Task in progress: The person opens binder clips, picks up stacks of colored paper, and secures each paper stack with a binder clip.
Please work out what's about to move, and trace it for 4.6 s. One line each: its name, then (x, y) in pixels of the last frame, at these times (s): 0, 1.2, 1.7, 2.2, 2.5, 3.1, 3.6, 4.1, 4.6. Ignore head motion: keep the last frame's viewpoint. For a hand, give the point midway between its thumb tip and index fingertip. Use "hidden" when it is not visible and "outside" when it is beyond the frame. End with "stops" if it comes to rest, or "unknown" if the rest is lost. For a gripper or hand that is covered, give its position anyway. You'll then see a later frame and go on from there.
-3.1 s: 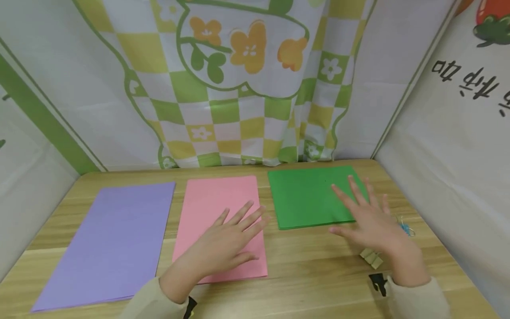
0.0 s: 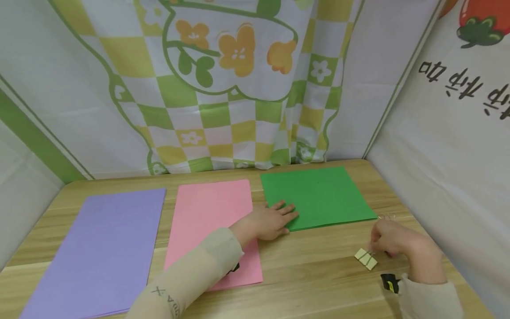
green paper stack: (315, 197) (315, 199) (316, 200) (316, 200) (316, 201) (317, 204) (317, 209) stops
yellow binder clip: (366, 258) (366, 249) (367, 244) (364, 231) (365, 231) (362, 218) (362, 213) (365, 206) (365, 204)
left hand: (287, 220) (281, 220) (281, 221) (281, 221) (280, 223) (281, 227) (282, 232) (282, 221) (277, 209)
right hand: (362, 248) (363, 241) (361, 237) (356, 223) (357, 219) (354, 216) (355, 211) (357, 204) (359, 202)

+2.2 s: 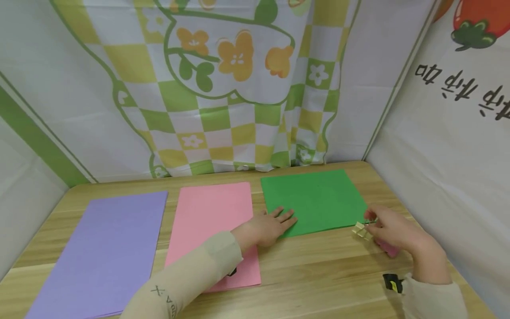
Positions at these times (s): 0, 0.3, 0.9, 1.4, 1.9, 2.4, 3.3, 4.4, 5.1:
green paper stack: (315, 201) (314, 202) (315, 205) (315, 210) (316, 210) (317, 211) (316, 211) (314, 213) (311, 217)
yellow binder clip: (363, 231) (364, 231) (360, 219) (360, 214) (363, 207) (363, 205) (359, 206) (355, 207) (354, 209)
left hand: (281, 222) (280, 224) (281, 228) (282, 233) (282, 222) (277, 210) (276, 196) (284, 194) (278, 201)
right hand: (355, 224) (356, 219) (353, 217) (353, 211) (356, 205) (357, 202) (351, 204) (350, 205) (348, 207)

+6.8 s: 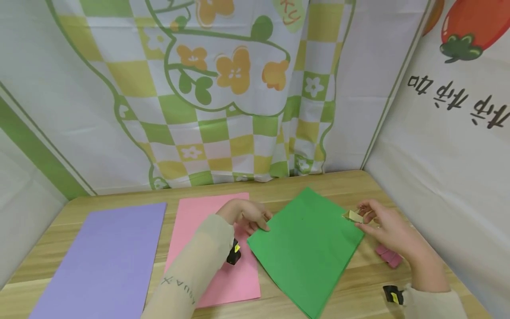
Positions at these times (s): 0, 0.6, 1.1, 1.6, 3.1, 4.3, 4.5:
green paper stack: (307, 247) (307, 245) (300, 229) (288, 212) (258, 184) (242, 189) (240, 189)
yellow binder clip: (355, 216) (355, 216) (352, 214) (354, 203) (333, 189) (309, 195) (309, 196)
left hand: (263, 228) (269, 228) (257, 218) (245, 213) (211, 207) (194, 217) (192, 217)
right hand: (347, 214) (348, 213) (347, 212) (349, 204) (329, 192) (306, 196) (306, 197)

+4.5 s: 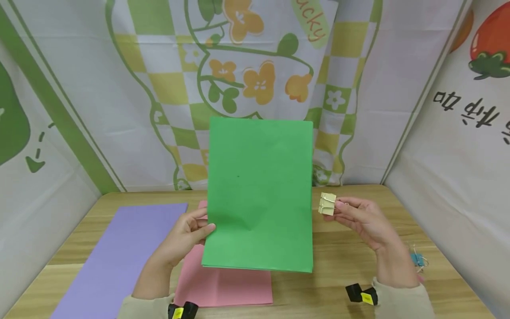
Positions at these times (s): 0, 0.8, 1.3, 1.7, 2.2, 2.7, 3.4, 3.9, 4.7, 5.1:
green paper stack: (260, 193) (263, 199) (265, 200) (266, 201) (271, 203) (275, 203) (280, 204) (287, 207) (306, 207) (318, 211)
yellow binder clip: (328, 204) (322, 207) (323, 208) (322, 209) (321, 207) (320, 205) (325, 202) (332, 204) (345, 201) (354, 203)
left hand: (214, 217) (215, 219) (216, 219) (217, 219) (221, 220) (224, 221) (231, 223) (240, 226) (261, 223) (273, 222)
right hand: (325, 205) (319, 208) (319, 210) (318, 209) (317, 208) (318, 204) (322, 201) (328, 201) (343, 196) (349, 200)

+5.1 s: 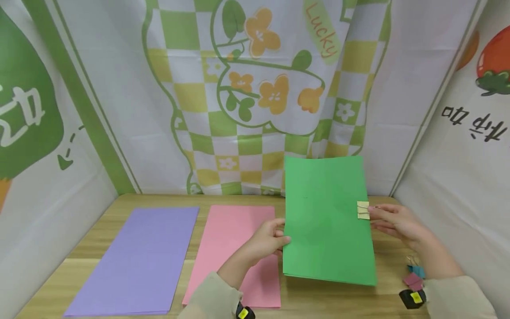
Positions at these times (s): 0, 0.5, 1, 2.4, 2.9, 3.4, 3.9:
green paper stack: (328, 218) (334, 226) (340, 236) (345, 247) stops
yellow binder clip: (363, 210) (368, 217) (369, 224) (372, 233) stops
left hand: (284, 226) (291, 230) (298, 238) (308, 251) (302, 249) (297, 244) (265, 220)
right hand: (358, 207) (362, 216) (361, 223) (366, 232) (366, 233) (375, 229) (385, 224)

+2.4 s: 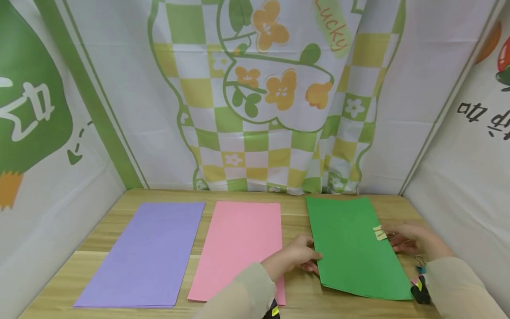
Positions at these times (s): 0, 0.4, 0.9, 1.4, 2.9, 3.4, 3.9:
left hand: (314, 250) (308, 247) (303, 243) (271, 218) (231, 223) (241, 236) unknown
right hand: (374, 231) (374, 233) (383, 229) (394, 224) (414, 230) (426, 237) (425, 243)

